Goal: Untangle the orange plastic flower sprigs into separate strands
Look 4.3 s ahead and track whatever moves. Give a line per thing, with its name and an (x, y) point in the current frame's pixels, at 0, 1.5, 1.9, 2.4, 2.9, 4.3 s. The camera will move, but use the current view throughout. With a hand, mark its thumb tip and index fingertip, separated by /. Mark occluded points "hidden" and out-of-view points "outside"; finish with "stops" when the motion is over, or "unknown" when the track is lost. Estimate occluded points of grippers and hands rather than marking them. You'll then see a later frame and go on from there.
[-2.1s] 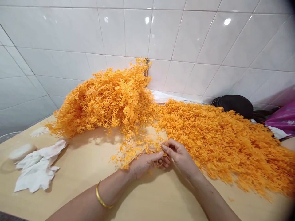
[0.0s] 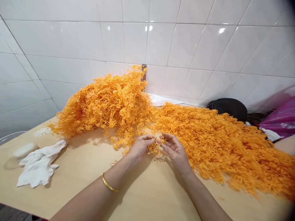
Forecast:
orange plastic flower sprig: (143, 145) (136, 145) (139, 145) (140, 145) (135, 143) (137, 144)
left hand: (158, 139)/(155, 139) (154, 139)/(151, 139) (155, 142)/(152, 143) (163, 144)/(160, 145) (153, 137)/(151, 139) (147, 134)/(155, 137)
right hand: (162, 143)/(164, 135) (169, 139)/(170, 143) (161, 142)/(162, 151) (175, 134)/(174, 143) (175, 138)/(172, 136) (159, 143)/(158, 145)

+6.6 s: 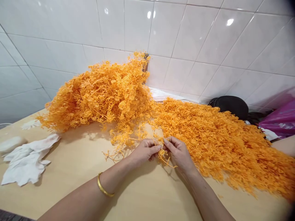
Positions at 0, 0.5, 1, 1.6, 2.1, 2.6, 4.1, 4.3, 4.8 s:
orange plastic flower sprig: (143, 144) (143, 143) (137, 146) (141, 145) (141, 145) (138, 146) (119, 165) (111, 166) (117, 162)
left hand: (164, 147)/(158, 153) (165, 147)/(163, 152) (162, 146)/(159, 148) (160, 142)/(159, 145) (161, 143)/(159, 145) (161, 147)/(159, 149) (133, 176)/(129, 192) (125, 196)/(123, 204) (114, 163)/(115, 167)
right hand: (164, 140)/(165, 147) (167, 137)/(168, 144) (181, 130)/(184, 138) (158, 143)/(161, 149) (161, 140)/(161, 141) (192, 132)/(191, 129) (125, 144)/(125, 144) (119, 152)/(121, 147) (134, 149)/(138, 146)

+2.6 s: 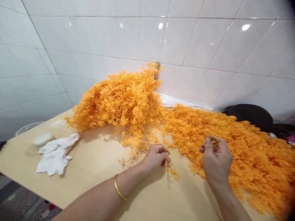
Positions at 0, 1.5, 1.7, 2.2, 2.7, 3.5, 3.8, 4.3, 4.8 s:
orange plastic flower sprig: (148, 150) (131, 167) (124, 167) (129, 164) (129, 161) (138, 155) (143, 160) (142, 149) (142, 150)
left hand: (172, 154)/(169, 155) (145, 179)/(141, 194) (138, 196)/(136, 205) (126, 165)/(126, 169) (162, 213)/(162, 208) (153, 140)/(152, 142) (171, 157)/(165, 152) (171, 138)/(169, 141) (171, 146)/(169, 148)
right hand: (205, 140)/(204, 137) (137, 147)/(136, 147) (131, 154)/(132, 150) (146, 153)/(149, 150) (157, 149)/(156, 148) (164, 151)/(166, 145) (174, 143)/(174, 143) (175, 139)/(177, 142) (174, 140)/(175, 146)

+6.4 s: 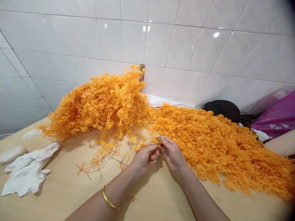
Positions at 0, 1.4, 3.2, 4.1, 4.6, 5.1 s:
orange plastic flower sprig: (130, 153) (127, 152) (127, 151) (128, 156) (122, 158) (119, 177)
left hand: (158, 146)/(157, 149) (150, 138)/(152, 135) (150, 137)/(156, 144) (159, 144)/(154, 153) (156, 144)/(156, 155) unknown
right hand: (160, 138)/(157, 140) (152, 142)/(150, 147) (153, 147)/(151, 145) (159, 166)/(159, 172) (181, 153)/(176, 147) (144, 171)/(144, 174)

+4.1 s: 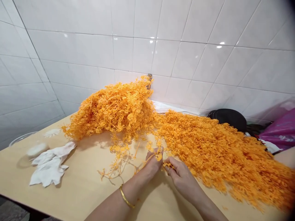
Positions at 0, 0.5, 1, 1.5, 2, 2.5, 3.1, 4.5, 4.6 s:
orange plastic flower sprig: (137, 157) (131, 159) (129, 176) (131, 175) (133, 176) (130, 178) (131, 169) (137, 161) (138, 159)
right hand: (166, 169)/(166, 174) (187, 158)/(182, 152) (153, 172)/(152, 175) (154, 173)/(159, 179) (156, 166)/(159, 172) (173, 153)/(174, 151) (148, 155)/(153, 158) (155, 150)/(155, 152) (158, 148)/(160, 153)

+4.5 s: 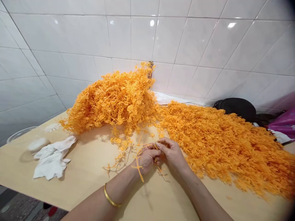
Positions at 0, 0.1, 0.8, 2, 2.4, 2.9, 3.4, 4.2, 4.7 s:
orange plastic flower sprig: (138, 155) (140, 152) (143, 155) (138, 172) (139, 168) (141, 192) (151, 183) (151, 158) (150, 151)
left hand: (165, 152)/(159, 150) (165, 150)/(156, 151) (161, 149)/(160, 150) (111, 188)/(118, 183) (118, 183)/(121, 189) (164, 207)/(165, 218) (164, 178)/(162, 177) (171, 156)/(166, 156) (171, 155)/(168, 155)
right hand: (157, 143)/(158, 145) (160, 141)/(163, 146) (186, 138)/(186, 134) (169, 183)/(162, 175) (140, 218)/(132, 217) (161, 189)/(160, 196) (167, 185)/(170, 194) (178, 182)/(175, 166) (175, 171)/(166, 160)

